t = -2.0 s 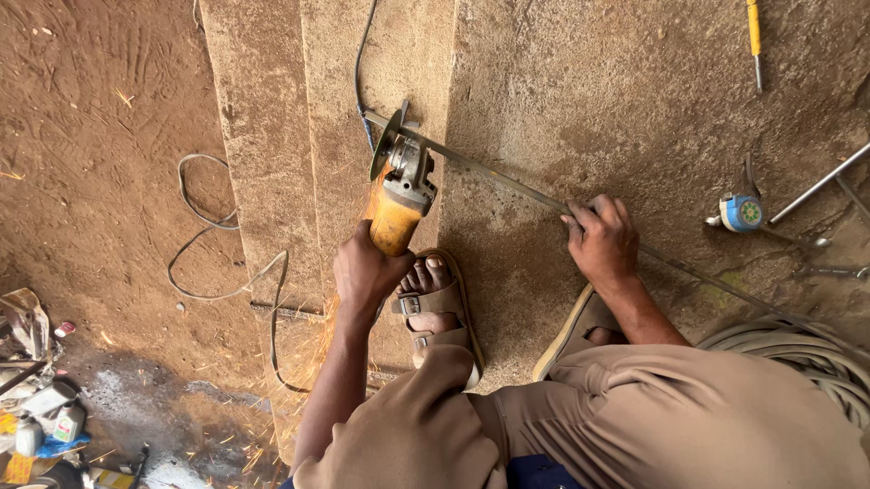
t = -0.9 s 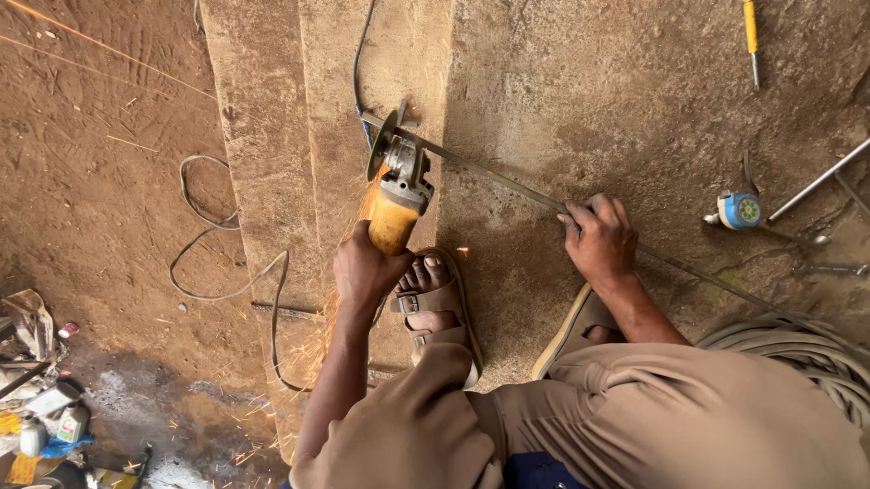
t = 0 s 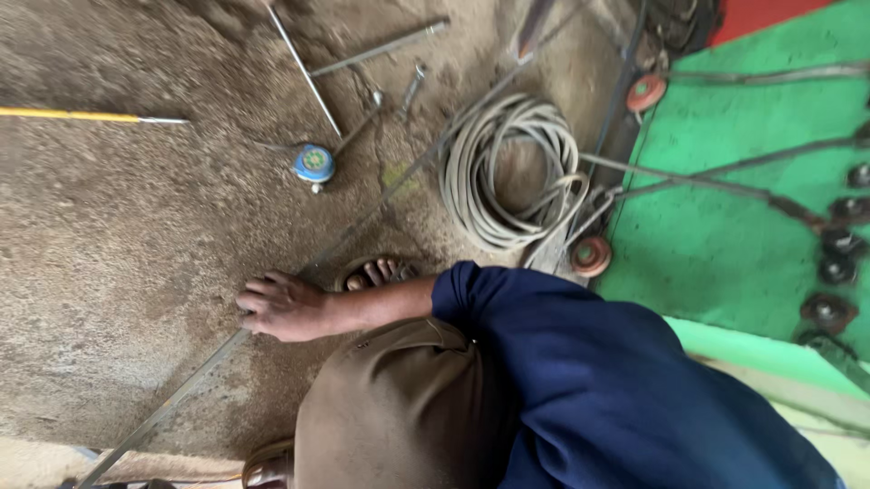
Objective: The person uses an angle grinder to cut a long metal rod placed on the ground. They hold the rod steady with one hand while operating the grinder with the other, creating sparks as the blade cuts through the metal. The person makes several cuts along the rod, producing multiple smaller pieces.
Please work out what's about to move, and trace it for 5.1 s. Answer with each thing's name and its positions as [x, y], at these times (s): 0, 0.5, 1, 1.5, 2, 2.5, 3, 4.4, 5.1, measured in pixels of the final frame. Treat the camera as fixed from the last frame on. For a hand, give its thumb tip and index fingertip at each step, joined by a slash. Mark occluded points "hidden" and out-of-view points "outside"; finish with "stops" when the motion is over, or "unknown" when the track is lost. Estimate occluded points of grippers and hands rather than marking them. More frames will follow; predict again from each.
yellow angle grinder: outside [112, 486] [111, 483] outside [161, 488] outside outside outside outside
long metal rod: [333, 244] [330, 238] [334, 234] [331, 236] [234, 319] [244, 324] stops
left hand: [158, 420]/[153, 442] [119, 439]/[110, 463] [134, 434]/[121, 458] [193, 424]/[177, 450] outside outside outside outside outside
right hand: [260, 330]/[252, 323] [256, 315]/[245, 309] [261, 308]/[242, 303] [258, 312]/[242, 309] [256, 307]/[247, 308] [264, 316]/[249, 311] stops

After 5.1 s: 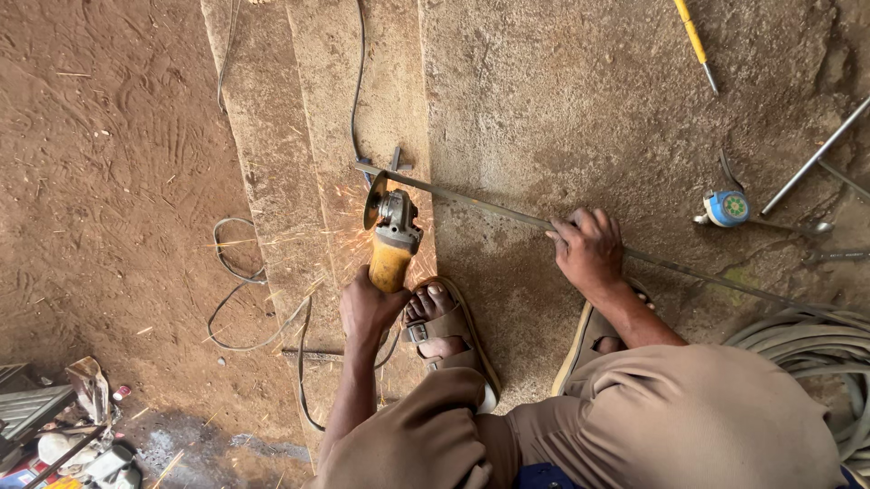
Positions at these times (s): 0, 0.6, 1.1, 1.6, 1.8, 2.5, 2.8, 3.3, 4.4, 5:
long metal rod: [540, 223] [540, 226] [539, 226] [540, 227] [539, 227] [525, 210] [526, 209] [530, 217] stops
left hand: [405, 290]/[377, 276] [401, 291]/[378, 275] [400, 292]/[376, 272] [401, 291]/[376, 273] [401, 291]/[379, 275] [395, 292]/[371, 274] [392, 287]/[370, 272] [389, 282]/[364, 268] [389, 274]/[364, 261] [390, 276]/[366, 259]
right hand: [555, 241]/[555, 225] [554, 242]/[555, 227] [553, 241]/[554, 227] [552, 243]/[554, 226] [551, 243]/[552, 228] [541, 225]/[547, 213] stops

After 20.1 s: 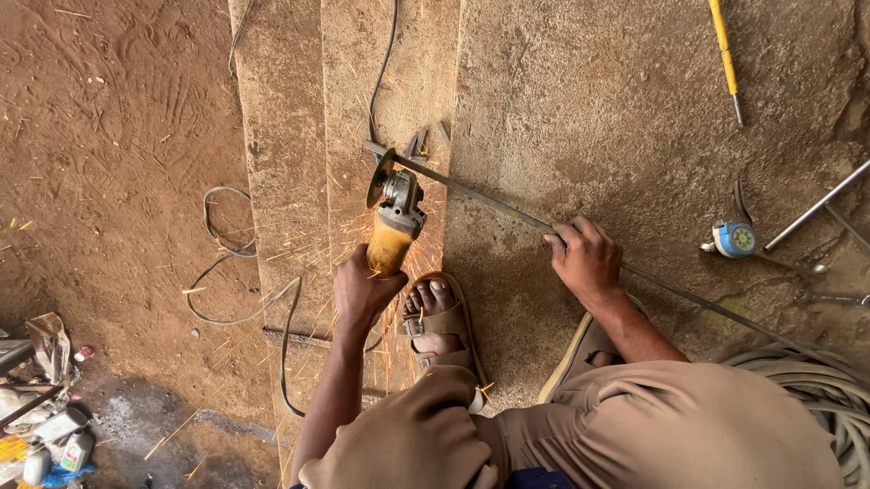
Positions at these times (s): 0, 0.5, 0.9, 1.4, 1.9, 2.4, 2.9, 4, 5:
long metal rod: [540, 225] [541, 228] [543, 230] [544, 228] [557, 230] [545, 224] [558, 232] stops
right hand: [554, 236]/[557, 228] [554, 240]/[558, 229] [555, 242]/[561, 233] [557, 242]/[561, 232] [575, 247]/[580, 237] [554, 238]/[562, 225] [568, 249]/[577, 236] [567, 246]/[579, 243] [574, 244]/[584, 241]

